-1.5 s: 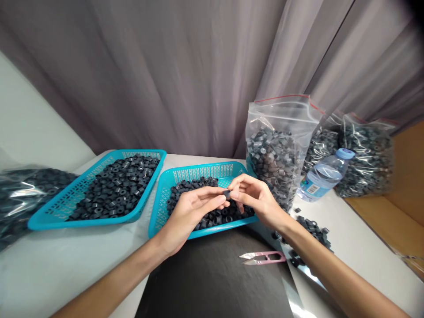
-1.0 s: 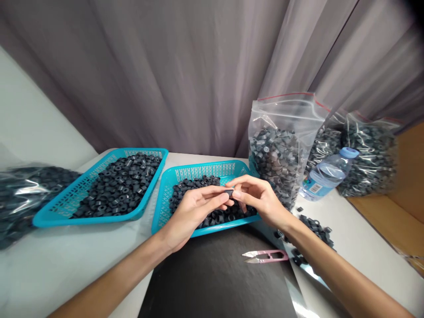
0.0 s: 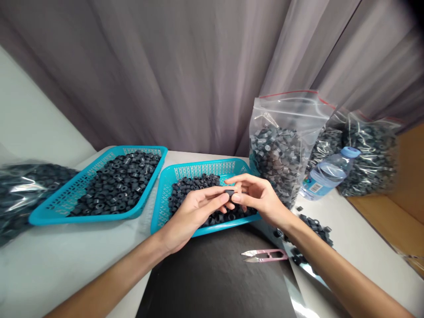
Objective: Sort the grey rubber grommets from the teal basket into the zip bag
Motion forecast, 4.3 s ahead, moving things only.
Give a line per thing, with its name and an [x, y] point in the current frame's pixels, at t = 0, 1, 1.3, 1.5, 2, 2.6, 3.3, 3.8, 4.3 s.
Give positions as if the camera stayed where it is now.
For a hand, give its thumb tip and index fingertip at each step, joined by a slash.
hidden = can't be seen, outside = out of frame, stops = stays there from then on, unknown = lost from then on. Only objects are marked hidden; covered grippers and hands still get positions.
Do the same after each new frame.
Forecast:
grey rubber grommet: [230, 193] [228, 193] [228, 192] [229, 190] [230, 184] [231, 182] [234, 183] stops
left hand: [231, 196]/[241, 190] [230, 194]/[241, 188] [231, 196]/[238, 190] [231, 195]/[235, 189] [234, 191]/[225, 186] [236, 189]/[234, 184] [234, 191]/[234, 185] [233, 192]/[237, 182] [234, 195]/[238, 185]
right hand: [233, 199]/[227, 184] [232, 200]/[227, 174] [232, 199]/[226, 185] [232, 197]/[229, 186] [236, 185]/[234, 181] [235, 183]/[233, 179] [237, 184]/[232, 180] [238, 185]/[235, 181] [254, 245]/[254, 236]

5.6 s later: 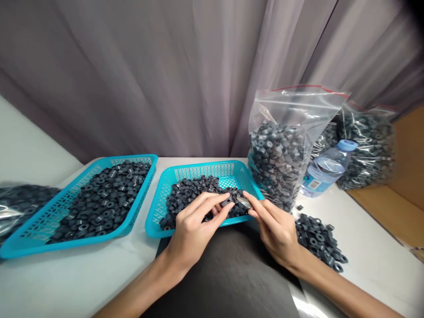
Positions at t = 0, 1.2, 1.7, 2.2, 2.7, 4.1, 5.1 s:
grey rubber grommet: [227, 201] [231, 203] [231, 204] [235, 205] stops
left hand: [229, 208]/[233, 197] [232, 210]/[234, 201] [236, 210]/[236, 200] [240, 209]/[237, 202] [240, 210]/[239, 206] [241, 211]/[234, 207] [243, 210]/[239, 208]

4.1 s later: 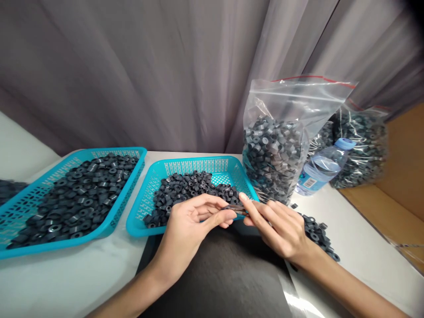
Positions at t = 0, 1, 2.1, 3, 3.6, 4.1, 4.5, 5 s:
pink thread snips: [252, 210] [256, 210] [255, 210] [256, 208] [272, 220] [289, 214] [286, 237] [288, 238]
grey rubber grommet: [229, 208] [231, 206] [233, 208] [234, 208] [252, 227] [253, 232] [252, 233] [254, 236]
left hand: [236, 212]/[228, 207] [237, 211]/[233, 209] [239, 214]/[235, 209] [239, 215]/[235, 209] [251, 236]/[249, 233] [256, 239]/[252, 239] stops
right hand: [247, 216]/[244, 197] [250, 214]/[245, 195] [255, 213]/[250, 194] [259, 212]/[253, 191] [254, 217]/[260, 230] [270, 212]/[264, 231] [264, 235]/[261, 236] [263, 239]/[259, 236]

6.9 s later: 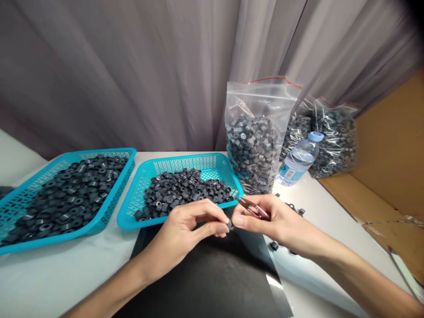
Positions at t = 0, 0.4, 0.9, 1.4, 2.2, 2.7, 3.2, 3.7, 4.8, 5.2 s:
pink thread snips: [255, 208] [258, 208] [258, 216] [260, 218] [258, 224] [258, 221] [260, 224] [285, 219] [264, 219] [264, 219]
grey rubber grommet: [231, 224] [231, 205] [229, 212] [229, 214] [229, 213] [230, 214] [229, 214] hidden hidden hidden
left hand: [229, 226]/[229, 230] [229, 216]/[227, 209] [228, 217]/[231, 212] [231, 219]/[233, 220] [227, 215]/[231, 221] [228, 222]/[222, 217] [228, 219]/[226, 218] [222, 212]/[227, 215] [231, 220]/[240, 211] [233, 222]/[237, 210]
right hand: [234, 223]/[242, 231] [235, 211]/[236, 212] [233, 218]/[234, 211] [232, 220]/[228, 205] [231, 224]/[230, 213] [230, 225]/[231, 218] [231, 224]/[233, 221] [286, 221]/[288, 225] [247, 222]/[241, 217] [242, 223]/[239, 221]

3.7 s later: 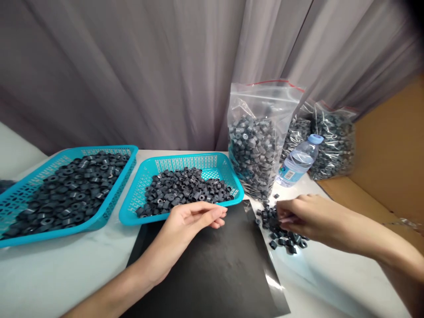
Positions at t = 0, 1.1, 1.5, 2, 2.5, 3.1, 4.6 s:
pink thread snips: [284, 218] [264, 218] [264, 217] [264, 213] [258, 210] [267, 224] [211, 254]
left hand: [223, 210]/[227, 213] [232, 217]/[240, 209] [234, 219]/[238, 208] [235, 219]/[234, 210] [236, 222]/[237, 206] [206, 204]/[201, 181] [181, 200]/[180, 201]
right hand: [284, 220]/[287, 225] [247, 220]/[242, 214] [243, 221]/[239, 219] [243, 212]/[239, 212] [235, 218]/[245, 223] [263, 230]/[271, 232] [206, 263]/[206, 242]

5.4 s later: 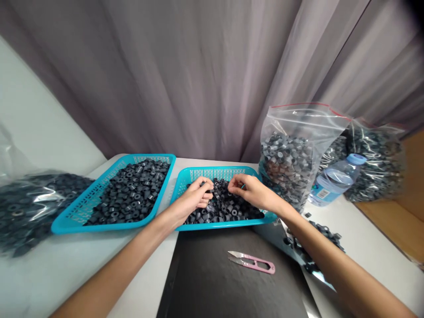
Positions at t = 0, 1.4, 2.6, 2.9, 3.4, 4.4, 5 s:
handful of grey rubber grommets: [206, 188] [218, 201] [219, 213] [216, 211] [218, 211] [213, 204] [211, 202]
left hand: [216, 184]/[213, 188] [213, 185]/[236, 193] [226, 192]/[239, 212] [223, 192]/[228, 210] [224, 194]/[230, 211] [217, 190]/[218, 193] [212, 186]/[219, 187]
right hand: [229, 189]/[231, 193] [234, 188]/[236, 194] [232, 184]/[238, 196] [227, 214]/[228, 213] [227, 208]/[230, 214] [214, 194]/[207, 199] [211, 193]/[202, 192]

